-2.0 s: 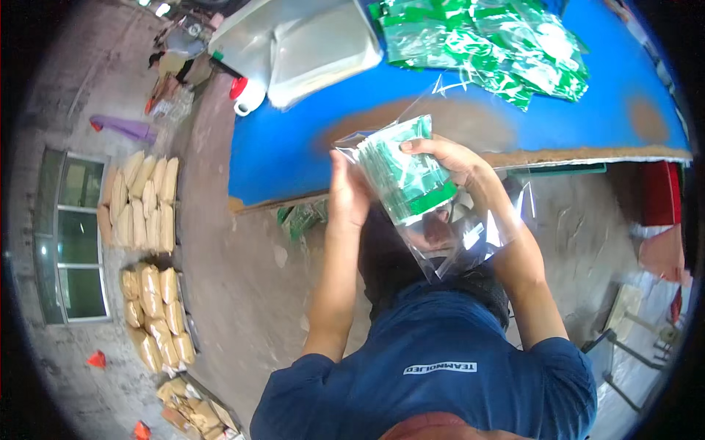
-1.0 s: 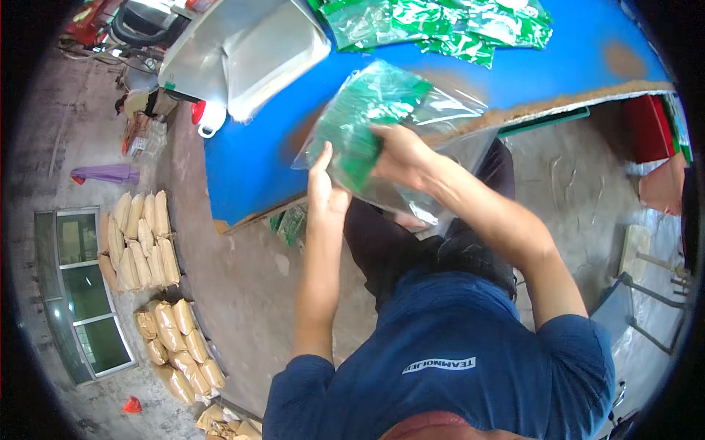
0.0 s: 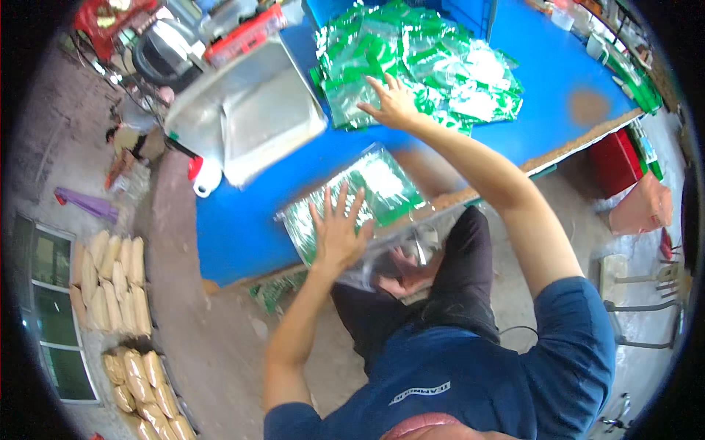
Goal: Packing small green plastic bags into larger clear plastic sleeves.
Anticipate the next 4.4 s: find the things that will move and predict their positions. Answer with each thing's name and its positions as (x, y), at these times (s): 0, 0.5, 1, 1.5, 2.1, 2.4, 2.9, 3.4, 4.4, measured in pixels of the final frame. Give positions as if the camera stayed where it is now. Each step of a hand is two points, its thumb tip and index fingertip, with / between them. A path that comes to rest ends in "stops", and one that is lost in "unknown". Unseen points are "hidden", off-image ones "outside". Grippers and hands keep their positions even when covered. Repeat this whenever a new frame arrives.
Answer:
large clear plastic sleeve: (363, 220) (280, 229) (270, 232) stops
stack of small green bags: (358, 203) (272, 202) (261, 206) stops
stack of small green bags: hidden hidden (362, 199) (360, 229) (345, 242) (362, 247) (362, 232) (364, 238) (379, 254)
left hand: (372, 220)/(361, 189) (273, 220)/(265, 196) (357, 246)/(374, 252) (369, 245)/(361, 235) (355, 258)/(349, 247) (373, 261)/(371, 248) (378, 243)/(372, 232) (378, 253)/(372, 240) (387, 275)/(387, 251)
right hand: (359, 106)/(369, 76) (377, 160)/(380, 124) (394, 242)/(379, 206) (372, 194)/(368, 184) (396, 177)/(389, 151) (402, 182)/(395, 163) (367, 206)/(384, 190) (400, 211)/(397, 211) (394, 217)/(399, 188)

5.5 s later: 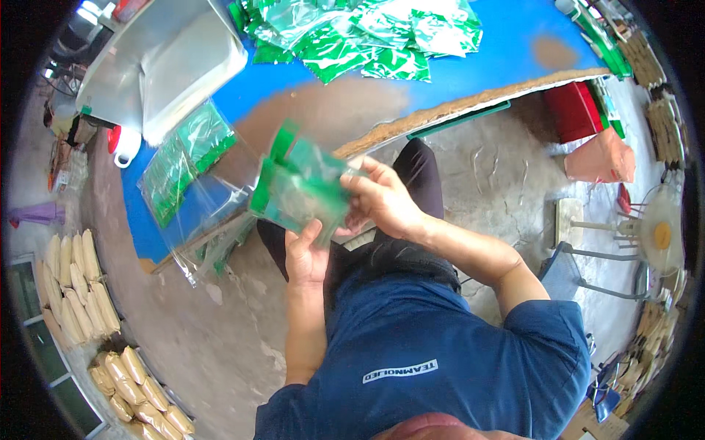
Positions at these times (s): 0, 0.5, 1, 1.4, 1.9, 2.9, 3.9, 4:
stack of small green bags: (303, 192) (301, 204) (313, 191) (278, 203) (288, 196) (293, 106) (281, 119) (272, 135)
left hand: (317, 222)/(315, 192) (314, 239)/(306, 201) (323, 223)/(307, 187) (293, 236)/(284, 205) (293, 227)/(293, 206) (309, 138)/(251, 101) (298, 140)/(278, 121) (289, 151)/(269, 134)
right hand: (346, 177)/(341, 176) (389, 158)/(371, 128) (346, 152)/(345, 124) (323, 168)/(312, 135) (328, 138)/(345, 87) (311, 135)/(316, 88) (321, 61)/(342, 32) (322, 43)/(345, 20)

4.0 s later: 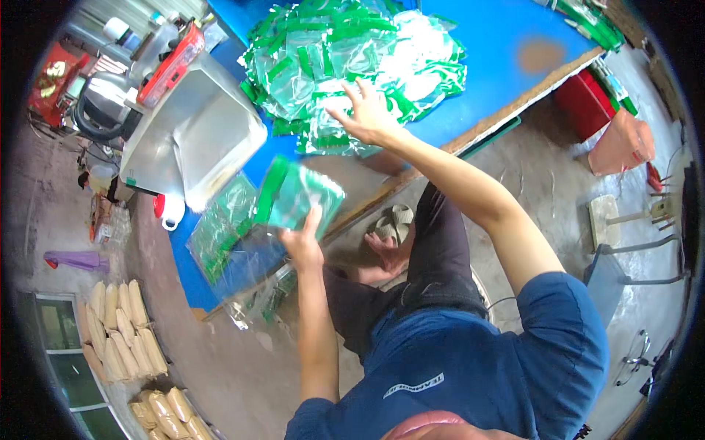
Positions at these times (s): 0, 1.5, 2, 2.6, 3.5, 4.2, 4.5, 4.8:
stack of small green bags: (300, 198) (328, 250) (334, 247) (328, 239) (323, 240) (323, 251) (325, 243) (323, 251)
left hand: (316, 211)/(298, 197) (334, 272)/(342, 245) (336, 270)/(341, 248) (336, 266)/(331, 247) (326, 276)/(328, 250) (329, 283)/(325, 258) (329, 272)/(325, 252) (327, 285)/(324, 257)
right hand: (329, 110)/(345, 83) (353, 196)/(350, 169) (343, 181)/(333, 165) (341, 171)/(345, 164) (371, 215)/(357, 196) (331, 183)/(335, 147) (323, 180)/(320, 168) (317, 157)/(313, 129)

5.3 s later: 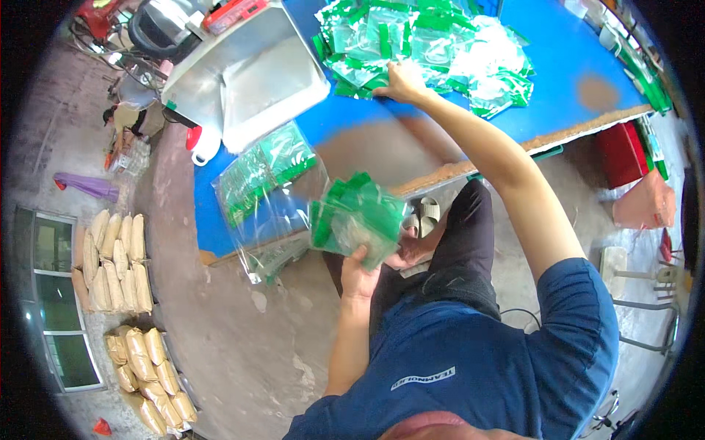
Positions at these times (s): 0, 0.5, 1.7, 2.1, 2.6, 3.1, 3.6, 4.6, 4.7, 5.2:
stack of small green bags: (357, 218) (348, 220) (359, 218) (354, 214) (364, 217) (356, 209) (366, 214) (360, 140) (370, 144) (362, 141)
left hand: (363, 250)/(361, 224) (340, 254)/(352, 226) (357, 252)/(363, 226) (356, 232)/(365, 214) (373, 252)/(369, 226) (354, 246)/(360, 220) (362, 243)/(365, 221) (375, 182)/(363, 151) (376, 176)/(354, 138) (374, 174)/(342, 126)
right hand: (373, 92)/(390, 67) (396, 177)/(372, 157) (434, 180)/(412, 160) (390, 257)/(370, 210) (364, 133)/(368, 99) (417, 139)/(412, 120) (441, 175)/(431, 155) (385, 180)/(385, 101) (383, 183)/(385, 115) (380, 181)/(376, 117)

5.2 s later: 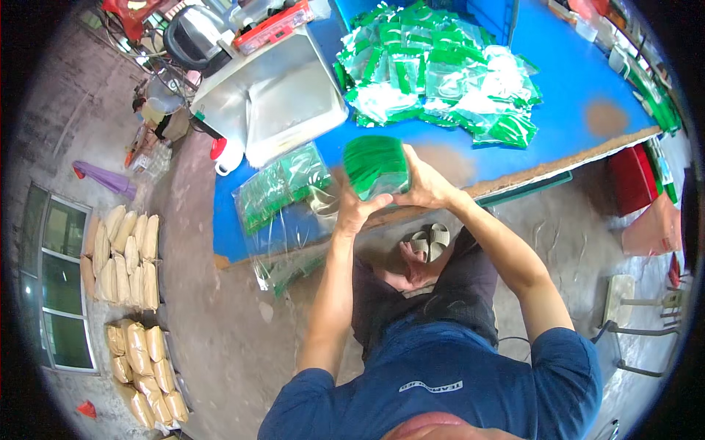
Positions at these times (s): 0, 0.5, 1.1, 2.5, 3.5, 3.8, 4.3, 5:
large clear plastic sleeve: (289, 212) (289, 212) (289, 212) (289, 212) (309, 198) (322, 198) (354, 183) (356, 190)
stack of small green bags: (377, 166) (376, 170) (384, 168) (394, 171) (370, 191) (316, 184) (337, 171) (330, 181)
left hand: (386, 197)/(359, 151) (385, 191)/(361, 156) (396, 203)/(370, 165) (343, 231)/(314, 198) (343, 174)/(338, 170) (370, 151)/(362, 149) (285, 180)/(281, 176) (289, 184)/(296, 169)
right hand: (391, 204)/(391, 144) (388, 205)/(388, 149) (398, 199)/(393, 153) (406, 193)/(433, 139) (368, 185)/(371, 176) (349, 166)/(351, 162) (333, 166)/(353, 160) (347, 197)/(360, 167)

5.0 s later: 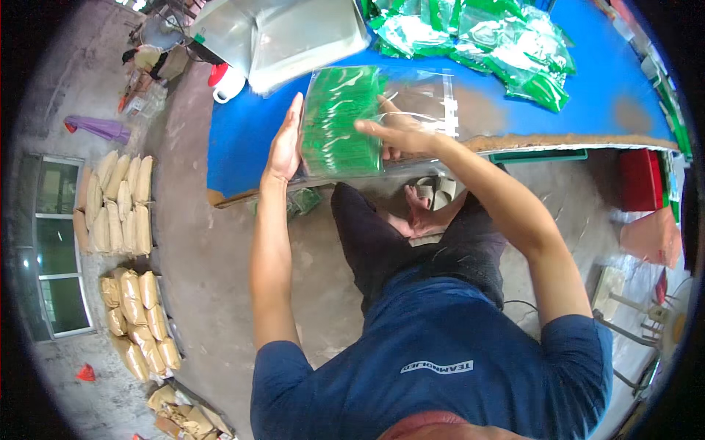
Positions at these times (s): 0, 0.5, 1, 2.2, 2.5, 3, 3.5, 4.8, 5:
large clear plastic sleeve: (372, 123) (375, 132) (335, 160) (283, 160) stops
stack of small green bags: (345, 110) (344, 108) (322, 129) (276, 132) stops
stack of small green bags: hidden hidden hidden (379, 168) (374, 166) (371, 167) (382, 177) (402, 170) (402, 167)
left hand: (298, 110)/(306, 96) (357, 117)/(351, 84) (322, 164)/(332, 127) (380, 176)/(381, 166) (368, 176)/(373, 164) (376, 179)/(383, 165) (386, 196)/(388, 178) (401, 189)/(401, 175) (407, 188)/(408, 174)
right hand: (363, 128)/(379, 100) (426, 165)/(412, 155) (492, 88)/(510, 64) (441, 168)/(427, 132) (460, 114)/(455, 102) (402, 180)/(398, 166) (445, 136)/(443, 131) (427, 112)/(434, 114) (470, 52)/(485, 40)

